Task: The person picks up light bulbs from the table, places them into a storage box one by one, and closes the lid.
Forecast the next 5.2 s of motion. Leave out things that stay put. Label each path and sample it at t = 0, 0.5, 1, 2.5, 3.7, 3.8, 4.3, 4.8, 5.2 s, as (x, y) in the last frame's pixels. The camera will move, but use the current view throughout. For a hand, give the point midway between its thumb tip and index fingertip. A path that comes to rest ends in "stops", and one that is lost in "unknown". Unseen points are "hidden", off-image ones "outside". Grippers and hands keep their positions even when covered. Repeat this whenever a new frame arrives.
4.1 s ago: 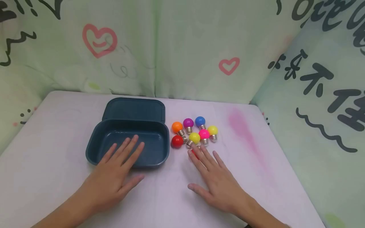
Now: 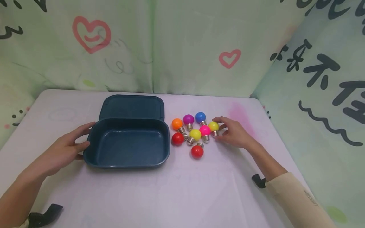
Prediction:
yellow light bulb: (214, 128) (214, 128) (214, 128) (198, 118) (119, 133) (117, 134) (109, 135) (108, 135) (106, 135)
right hand: (217, 129) (217, 130) (218, 130) (201, 119) (125, 136) (122, 137) (115, 137) (114, 137) (113, 139)

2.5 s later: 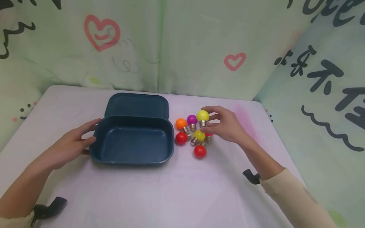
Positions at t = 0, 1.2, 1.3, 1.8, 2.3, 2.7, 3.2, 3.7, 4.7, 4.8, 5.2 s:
yellow light bulb: (203, 118) (126, 130) (123, 132) (115, 132) (114, 132) (112, 132) stops
right hand: (205, 120) (131, 134) (128, 134) (120, 134) (120, 134) (118, 136) (116, 134) (116, 134) (127, 126) (132, 123) (162, 109)

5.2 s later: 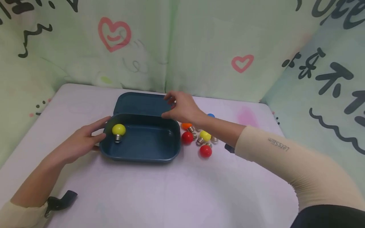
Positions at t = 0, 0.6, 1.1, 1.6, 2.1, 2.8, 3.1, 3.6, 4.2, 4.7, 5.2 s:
pink light bulb: (214, 132) (214, 132) (214, 132) (214, 132) (214, 132) (215, 133) (215, 132) (220, 131) (215, 120) (183, 118) (150, 121)
right hand: (169, 108) (209, 116) (222, 127) (221, 133) (220, 134) (218, 134) (217, 134) (222, 132) (218, 122) (188, 120) (155, 124)

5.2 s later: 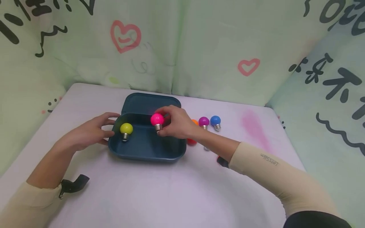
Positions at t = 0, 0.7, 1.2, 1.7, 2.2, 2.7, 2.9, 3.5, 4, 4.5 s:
pink light bulb: (157, 121) (140, 126) (139, 128) stops
right hand: (163, 124) (145, 128) (144, 130) (143, 132) (143, 131) (143, 130) (146, 128) (170, 118) (197, 114) (219, 114)

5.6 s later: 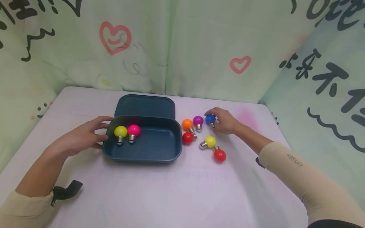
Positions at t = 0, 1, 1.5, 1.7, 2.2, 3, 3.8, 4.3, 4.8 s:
blue light bulb: (210, 120) (213, 119) (213, 114) (208, 112) (184, 112) (148, 128) (145, 132) (142, 133) (142, 133)
right hand: (212, 122) (215, 121) (214, 117) (210, 115) (187, 116) (152, 130) (149, 134) (146, 134) (146, 133)

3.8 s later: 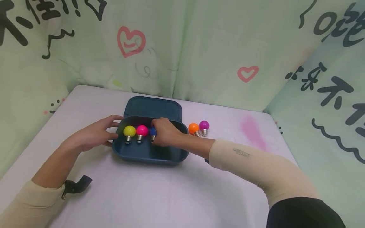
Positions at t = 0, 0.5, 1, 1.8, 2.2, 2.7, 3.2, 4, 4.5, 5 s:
right hand: (158, 135) (155, 135) (154, 134) (156, 133) (162, 134) (179, 126) (205, 117) (207, 127) stops

